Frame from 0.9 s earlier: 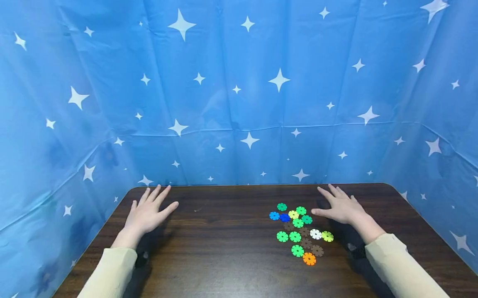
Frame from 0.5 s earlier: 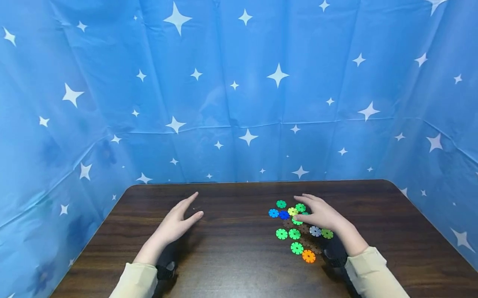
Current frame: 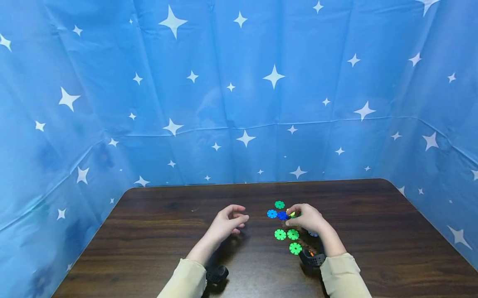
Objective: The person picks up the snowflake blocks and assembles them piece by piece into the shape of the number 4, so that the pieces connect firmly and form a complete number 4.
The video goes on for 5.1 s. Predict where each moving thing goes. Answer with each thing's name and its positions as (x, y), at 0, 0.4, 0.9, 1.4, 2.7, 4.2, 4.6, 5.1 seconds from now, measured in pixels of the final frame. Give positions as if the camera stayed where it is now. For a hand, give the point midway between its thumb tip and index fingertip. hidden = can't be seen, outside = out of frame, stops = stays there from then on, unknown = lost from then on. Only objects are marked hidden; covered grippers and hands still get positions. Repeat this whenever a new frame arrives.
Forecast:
green snowflake block: (280, 235) (280, 235) (281, 235) (279, 235) (233, 200) (245, 207) stops
brown snowflake block: (286, 225) (286, 225) (285, 224) (285, 224) (268, 210) (254, 203) stops
left hand: (241, 208) (267, 222) (273, 228) (271, 230) (230, 198) (238, 205) stops
right hand: (278, 213) (279, 217) (278, 218) (279, 218) (264, 205) (250, 198) stops

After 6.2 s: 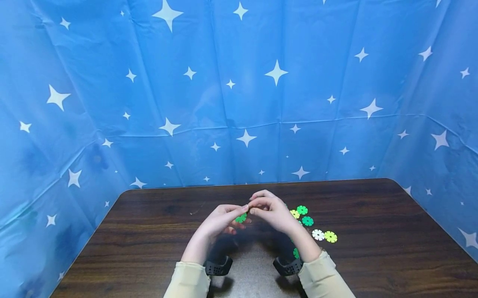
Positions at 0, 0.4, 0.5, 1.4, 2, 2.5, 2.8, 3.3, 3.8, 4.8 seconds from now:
light blue snowflake block: (273, 218) (273, 218) (273, 218) (274, 217) (274, 218) (265, 200) (260, 200) (257, 202) (255, 205) (250, 205)
right hand: (243, 204) (254, 202) (257, 203) (266, 211) (267, 209) (259, 193) (255, 192) (252, 193) (251, 196) (263, 196)

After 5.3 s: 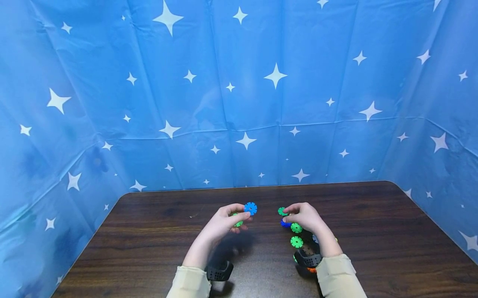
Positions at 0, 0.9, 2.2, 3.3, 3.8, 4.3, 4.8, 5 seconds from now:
green snowflake block: (238, 221) (236, 221) hidden hidden hidden (236, 232) stops
dark blue snowflake block: (285, 223) (285, 223) (261, 204) (256, 207) (254, 208) (252, 208) stops
right hand: (275, 211) (276, 217) (256, 196) (252, 198) (249, 199) (250, 197) (272, 217) (282, 233)

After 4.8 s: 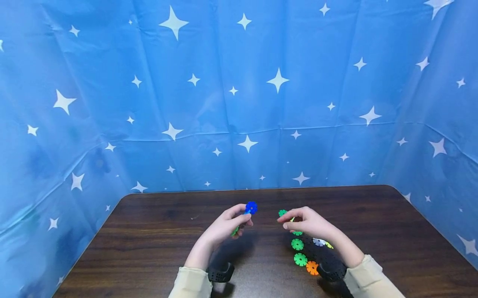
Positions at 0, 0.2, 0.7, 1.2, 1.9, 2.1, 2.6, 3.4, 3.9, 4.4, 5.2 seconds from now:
green snowflake block: (300, 260) (300, 260) (300, 260) (300, 259) (284, 219) (274, 205) (260, 198) (256, 201) (255, 200) (254, 201) (252, 205)
right hand: (273, 219) (283, 236) (289, 250) (289, 251) (272, 213) (265, 197) (253, 190) (251, 192) (251, 192) (249, 193) (247, 196)

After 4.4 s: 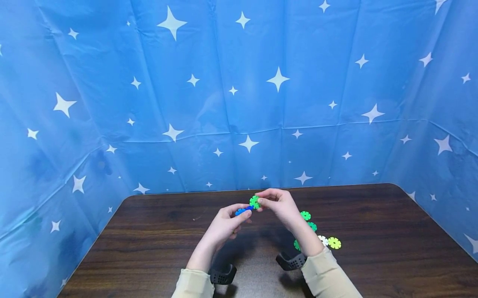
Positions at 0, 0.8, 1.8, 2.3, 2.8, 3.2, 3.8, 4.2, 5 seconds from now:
light blue snowflake block: (240, 213) (247, 224) stops
orange snowflake block: (316, 269) (316, 269) (316, 269) (315, 269) (314, 268) (313, 266) (285, 219) (268, 202) (264, 200)
right hand: (251, 194) (248, 196) (293, 241) (303, 258) (302, 259) (303, 255) (276, 212) (261, 194) (258, 191)

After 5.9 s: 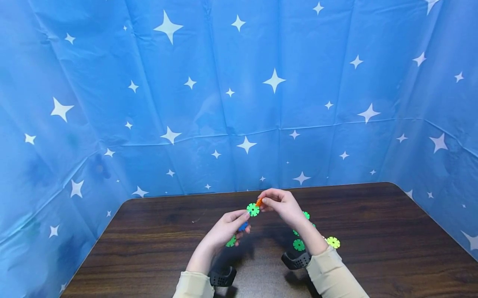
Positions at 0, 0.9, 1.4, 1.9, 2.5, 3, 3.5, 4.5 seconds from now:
right hand: (253, 195) (255, 196) (255, 196) (254, 196) (253, 195) (282, 209) (312, 231) (315, 228)

